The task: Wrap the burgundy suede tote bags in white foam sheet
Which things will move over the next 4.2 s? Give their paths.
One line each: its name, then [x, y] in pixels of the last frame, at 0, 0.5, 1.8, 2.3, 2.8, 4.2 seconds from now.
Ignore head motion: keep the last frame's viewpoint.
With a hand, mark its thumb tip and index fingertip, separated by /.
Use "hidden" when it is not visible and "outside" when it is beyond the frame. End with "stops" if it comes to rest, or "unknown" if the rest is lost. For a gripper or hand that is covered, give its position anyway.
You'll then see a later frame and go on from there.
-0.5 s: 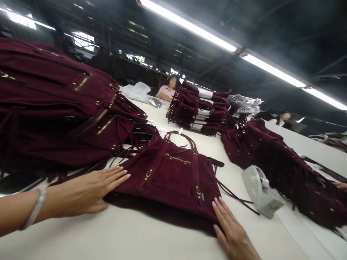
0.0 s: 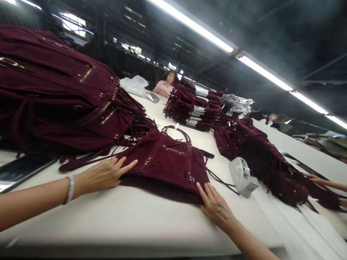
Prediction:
burgundy suede tote bag: [165, 168] [164, 185] [164, 188] [162, 183] [158, 186] [156, 188]
right hand: [201, 202]/[198, 185] [220, 229]/[206, 210] [204, 237]/[197, 212] [187, 171]/[186, 162] [194, 182]/[196, 171] [131, 156]/[124, 161]

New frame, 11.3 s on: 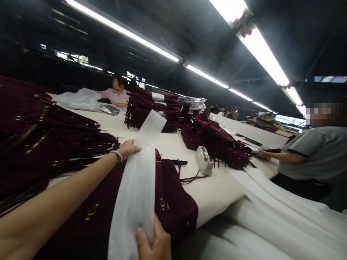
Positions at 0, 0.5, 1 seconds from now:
burgundy suede tote bag: [127, 206] [127, 206] [105, 213]
white foam sheet strip: [136, 191] [153, 230] [147, 244]
right hand: [137, 229]/[143, 211] [158, 223]/[157, 216] [154, 247]/[154, 237]

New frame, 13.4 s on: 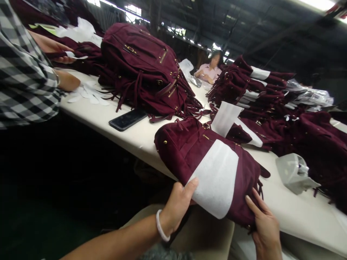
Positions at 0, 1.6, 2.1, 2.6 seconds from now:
burgundy suede tote bag: [210, 168] [197, 155] [198, 152] [202, 155]
white foam sheet strip: [215, 177] [208, 164] [209, 158] [206, 163]
right hand: [247, 194]/[253, 189] [217, 153]/[214, 155] [221, 145]/[220, 148] [216, 150]/[214, 152]

